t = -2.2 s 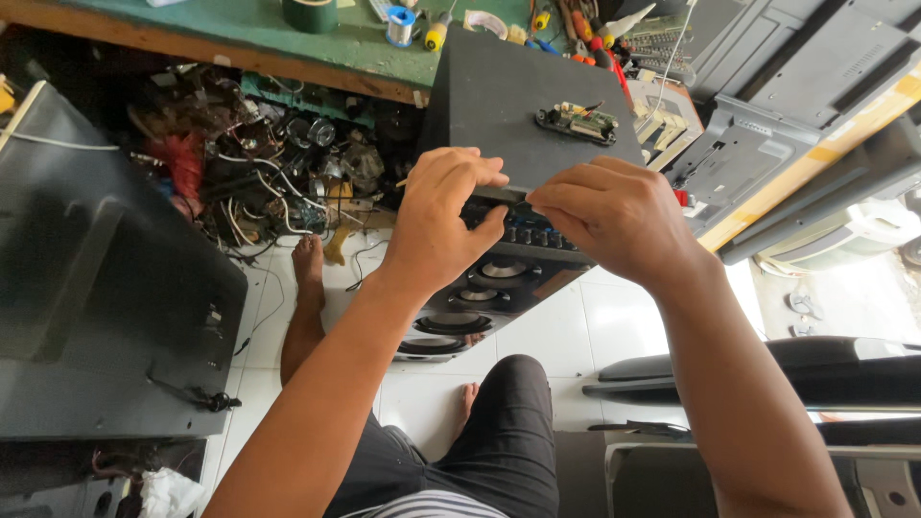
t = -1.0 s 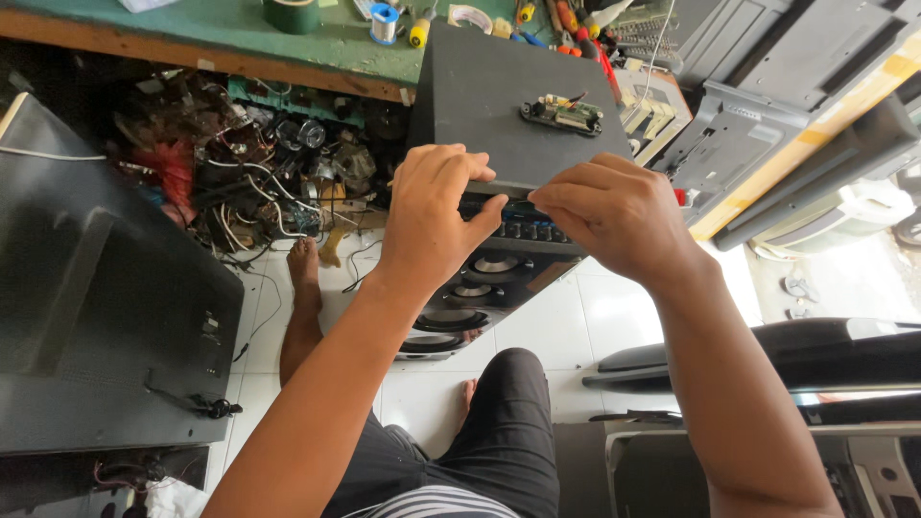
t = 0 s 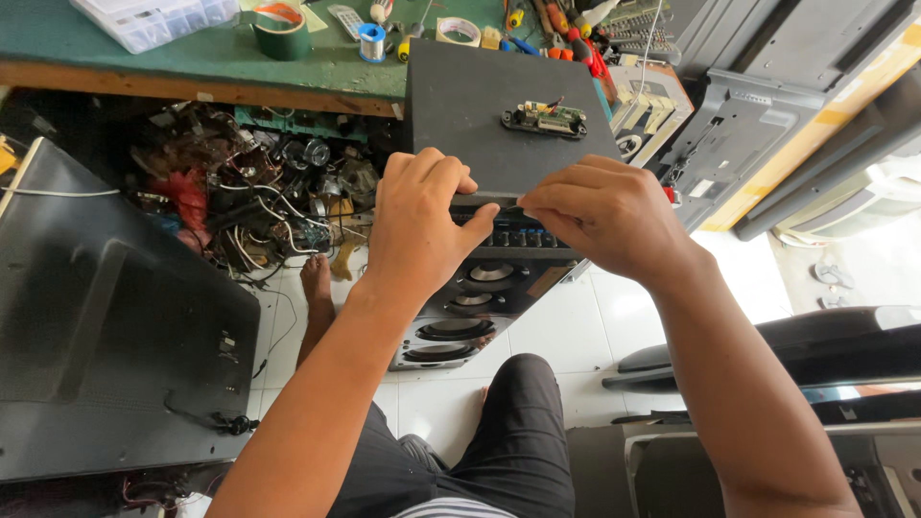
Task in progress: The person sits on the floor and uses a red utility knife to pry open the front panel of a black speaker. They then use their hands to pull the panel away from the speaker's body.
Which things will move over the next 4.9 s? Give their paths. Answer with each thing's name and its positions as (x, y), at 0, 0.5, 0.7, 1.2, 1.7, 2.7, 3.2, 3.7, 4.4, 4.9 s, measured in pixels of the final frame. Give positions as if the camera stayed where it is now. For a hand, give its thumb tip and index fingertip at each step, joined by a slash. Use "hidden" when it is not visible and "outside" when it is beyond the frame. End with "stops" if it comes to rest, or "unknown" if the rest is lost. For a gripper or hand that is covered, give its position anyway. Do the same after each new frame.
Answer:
red utility knife: (671, 196) (665, 182) (666, 181) (671, 187) (668, 179) (679, 188) (684, 190) (686, 203) (584, 256) (551, 257)
left hand: (490, 205)/(466, 197) (489, 205)/(467, 197) (490, 205)/(467, 196) (488, 202)/(466, 194) (490, 205)/(468, 197) (499, 208)/(466, 199) (497, 207)/(465, 197) (506, 227)/(522, 210) (502, 237)/(505, 215) (488, 235)/(491, 217)
right hand: (536, 204)/(529, 205) (531, 203)/(529, 209) (532, 202)/(530, 207) (535, 202)/(528, 203) (534, 203)/(531, 207) (545, 207)/(539, 209) (547, 207)/(544, 207) (553, 213)/(548, 214) (542, 249)/(546, 217) (533, 251)/(517, 220)

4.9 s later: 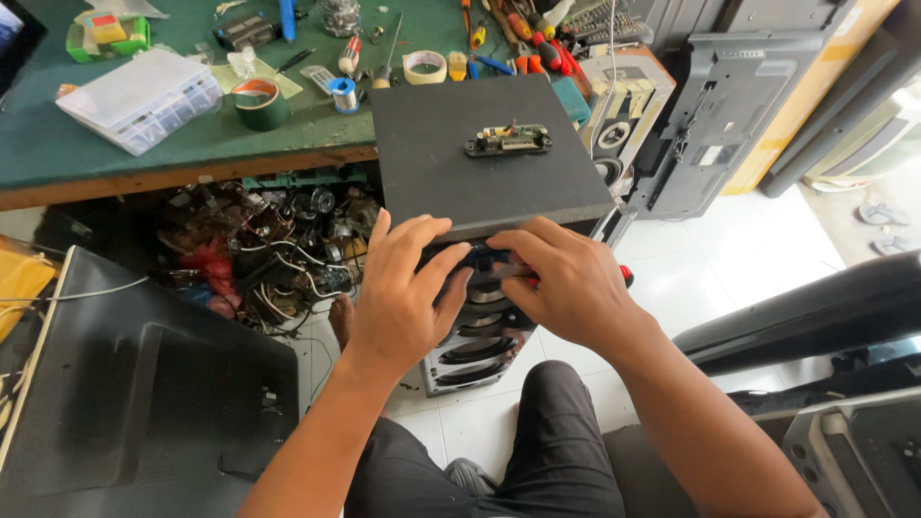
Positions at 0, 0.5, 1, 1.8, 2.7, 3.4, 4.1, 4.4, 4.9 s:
red utility knife: (532, 276) (524, 287) (549, 273) (583, 339) (554, 432) (558, 425) (557, 429) (565, 428) (566, 423)
left hand: (466, 267)/(465, 250) (464, 274)/(463, 251) (461, 274)/(461, 247) (465, 269)/(473, 246) (469, 248)/(473, 238) (474, 256)/(472, 259) (491, 241)/(467, 240) (484, 240)/(483, 236) (482, 238)/(479, 233)
right hand: (515, 273)/(493, 247) (508, 280)/(480, 253) (519, 269)/(506, 243) (544, 340)/(549, 321) (536, 434)/(536, 424) (539, 430)/(545, 417) (537, 434)/(543, 421) (542, 432)/(550, 412) (544, 431)/(551, 411)

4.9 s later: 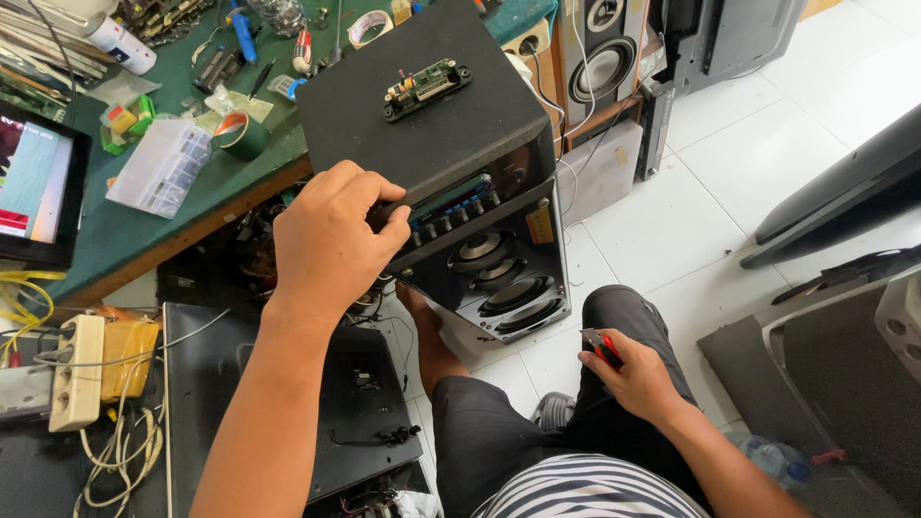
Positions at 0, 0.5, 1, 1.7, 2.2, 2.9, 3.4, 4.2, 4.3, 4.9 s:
red utility knife: (607, 347) (607, 345) (605, 342) (609, 338) (512, 249) (546, 209) (532, 202) (521, 202) stops
left hand: (401, 204)/(396, 201) (387, 220)/(391, 208) (366, 221)/(400, 218) (416, 357)/(455, 335) (388, 246)/(380, 230) (414, 222)/(409, 232) (409, 221)/(407, 233) (407, 238)/(413, 234) (408, 239)/(415, 233) (419, 240)/(416, 242)
right hand: (585, 359)/(590, 338) (585, 356)/(593, 349) (583, 353)/(597, 353) (588, 349)/(594, 340) (483, 241)/(464, 207) (509, 202)/(509, 176) (497, 182)/(501, 180) (492, 192)/(498, 189) (497, 191)/(497, 185) (494, 183)/(497, 182)

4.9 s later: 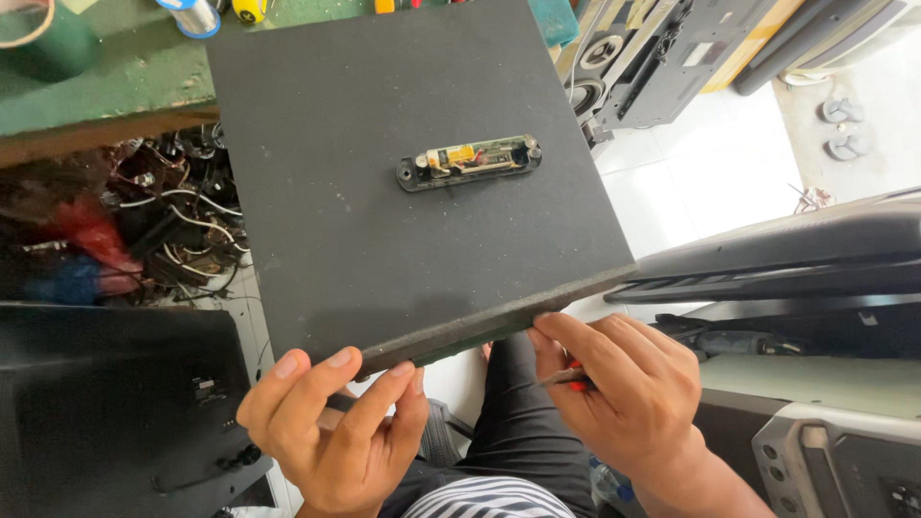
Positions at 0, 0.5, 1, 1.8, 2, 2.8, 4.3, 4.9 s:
red utility knife: (577, 378) (621, 341) (615, 360) (609, 375) (586, 371) (597, 369) (619, 382) (584, 428)
left hand: (413, 378)/(405, 377) (412, 367)/(402, 372) (532, 378)/(551, 359) (538, 328)/(549, 330) (539, 326)/(549, 330) (531, 321)/(544, 331) (535, 329)/(568, 328) (561, 334)/(573, 310)
right hand: (542, 327)/(544, 325) (542, 309)/(593, 320) (598, 353)/(589, 314) (583, 366)/(587, 338) (564, 365)/(572, 335) (576, 359)/(591, 338) (598, 373)/(602, 349) (582, 361)/(557, 324)

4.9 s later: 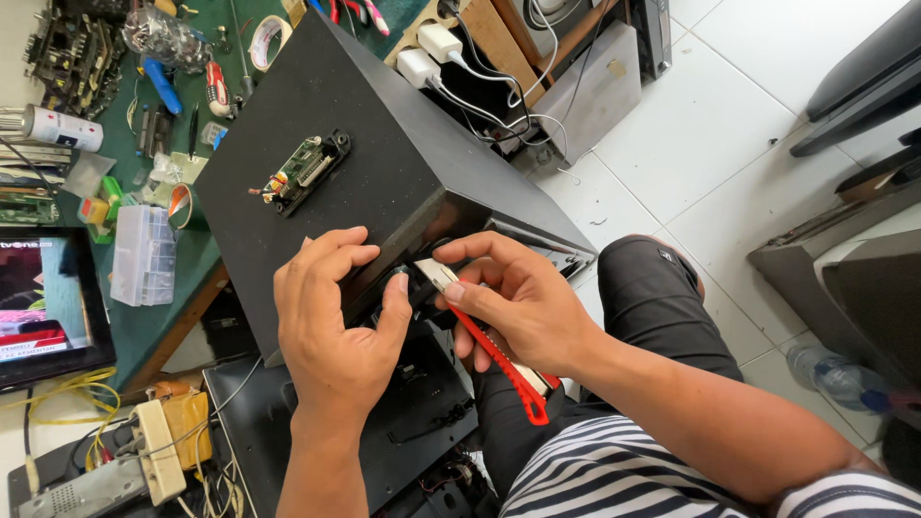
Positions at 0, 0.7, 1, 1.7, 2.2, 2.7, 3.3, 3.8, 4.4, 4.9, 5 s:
red utility knife: (486, 342) (472, 303) (464, 300) (469, 284) (470, 285) (470, 281) (472, 275) (474, 271) (469, 287) (505, 308) (507, 307)
strip of green tape: (397, 272) (397, 272) (397, 272) (397, 272) (397, 272) (397, 272) (405, 265) (403, 265) (388, 274) (335, 319) (321, 336)
left hand: (395, 276)/(372, 257) (395, 277)/(394, 275) (393, 274)/(392, 274) (391, 273)/(387, 276) (391, 273)/(389, 276) (390, 271)/(387, 278) (396, 272)/(389, 276) (373, 275)/(389, 267) (358, 268)/(385, 267) (268, 349)/(291, 343) (261, 374)/(273, 365)
right hand: (447, 286)/(436, 260) (440, 305)/(427, 272) (443, 305)/(434, 274) (437, 299)/(424, 286) (434, 292)/(422, 285) (440, 289)/(419, 276) (444, 287)/(423, 268) (440, 290)/(419, 274) (454, 295)/(436, 271) (464, 293)/(439, 270) (466, 291)/(440, 271)

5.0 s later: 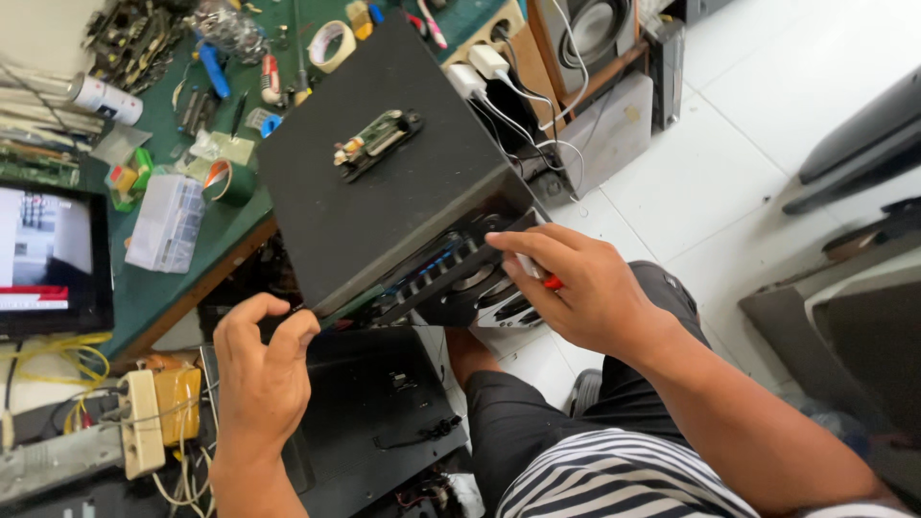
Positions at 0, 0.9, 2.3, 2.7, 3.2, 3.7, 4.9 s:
red utility knife: (548, 281) (506, 268) (495, 246) (511, 262) (528, 233) (387, 294) (379, 301)
left hand: (296, 327)/(311, 318) (419, 446)/(432, 440) (356, 301)/(348, 305) (357, 292)/(358, 309) (363, 291)/(337, 288) (336, 303)/(337, 299) (368, 328)/(357, 307)
right hand: (512, 263)/(493, 241) (464, 249)/(452, 232) (451, 236)/(454, 232) (457, 235)/(463, 234) (515, 241)/(512, 210) (387, 296)/(370, 285) (379, 297)/(368, 293)

